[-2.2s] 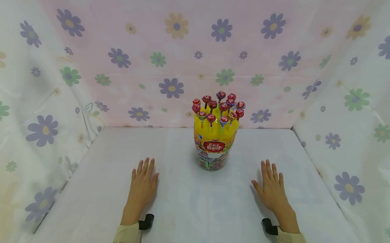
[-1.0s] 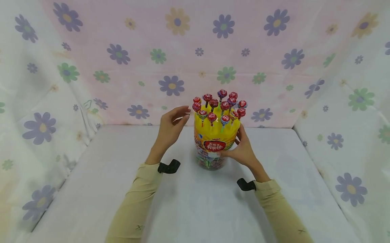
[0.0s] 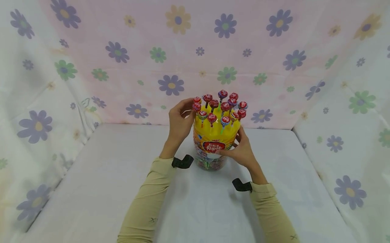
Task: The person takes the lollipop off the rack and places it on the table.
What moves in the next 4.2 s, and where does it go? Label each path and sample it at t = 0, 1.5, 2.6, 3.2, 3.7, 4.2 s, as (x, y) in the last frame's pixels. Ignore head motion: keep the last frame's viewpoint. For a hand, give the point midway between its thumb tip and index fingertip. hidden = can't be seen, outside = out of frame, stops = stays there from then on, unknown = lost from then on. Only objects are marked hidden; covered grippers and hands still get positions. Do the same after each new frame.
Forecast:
orange lollipop: (197, 101) (177, 126) (178, 140) stops
left hand: (192, 104) (173, 127) (173, 141) (172, 141) (172, 138) (181, 121)

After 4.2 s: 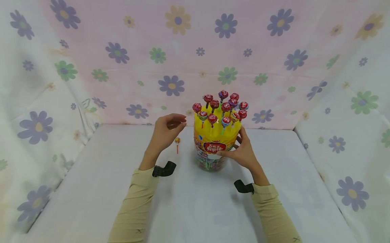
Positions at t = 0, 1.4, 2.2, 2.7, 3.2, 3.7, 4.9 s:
red lollipop with yellow stick: (197, 108) (194, 104) (180, 115) (171, 124) (168, 136) (170, 140) (172, 141)
left hand: (181, 121) (190, 107) (176, 117) (168, 126) (165, 138) (166, 142) (168, 136)

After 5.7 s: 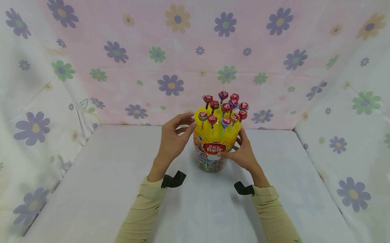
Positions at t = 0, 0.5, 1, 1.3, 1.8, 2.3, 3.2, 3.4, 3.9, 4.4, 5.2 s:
green lollipop with red stick: (203, 117) (203, 115) (203, 112) (200, 108) (188, 107) (171, 113) (160, 135) (161, 138) (162, 141) (161, 139) (165, 136)
left hand: (190, 120) (199, 117) (198, 113) (196, 110) (185, 110) (168, 117) (157, 139) (157, 142) (158, 145) (158, 144) (160, 141)

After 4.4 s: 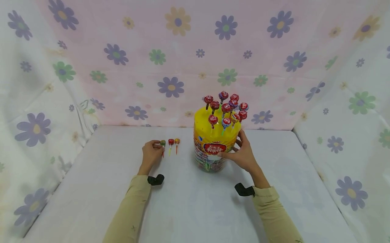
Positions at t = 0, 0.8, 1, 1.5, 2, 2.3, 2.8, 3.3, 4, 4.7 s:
dark red lollipop: (208, 100) (208, 100) (208, 100) (208, 100) (208, 100) (208, 100) (209, 100) (203, 96) (179, 109) (165, 133)
left hand: (158, 145) (160, 143) (160, 140) (174, 120) (193, 107) (202, 103) (204, 102) (199, 97) (176, 111) (160, 135)

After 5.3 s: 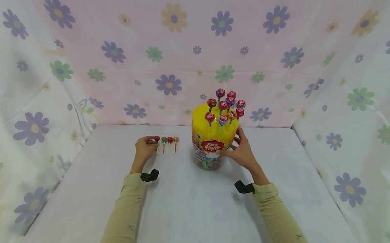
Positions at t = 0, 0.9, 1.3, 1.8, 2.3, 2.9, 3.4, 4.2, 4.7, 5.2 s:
pinkish red lollipop: (210, 118) (210, 118) (210, 118) (210, 118) (210, 118) (211, 118) (211, 118) (197, 114) (183, 116) (161, 124)
left hand: (153, 141) (154, 142) (156, 136) (175, 118) (199, 123) (206, 122) (207, 119) (193, 116) (178, 118) (158, 126)

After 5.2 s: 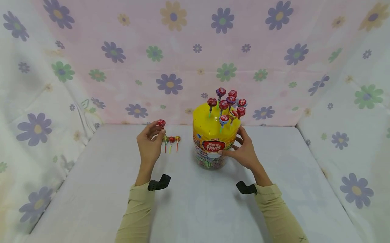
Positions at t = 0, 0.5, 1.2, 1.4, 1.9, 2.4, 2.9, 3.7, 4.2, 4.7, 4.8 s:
pinkish red lollipop: (161, 124) (154, 136) (154, 140) stops
red and purple lollipop: (212, 103) (212, 103) (212, 103) (212, 103) (212, 103) (212, 103) (212, 103) (212, 102) (210, 102) (189, 102) (182, 105)
left hand: (158, 126) (150, 137) (150, 141) (150, 141) (150, 137) (167, 124) (189, 111) (206, 106) (205, 103) (184, 105) (178, 108)

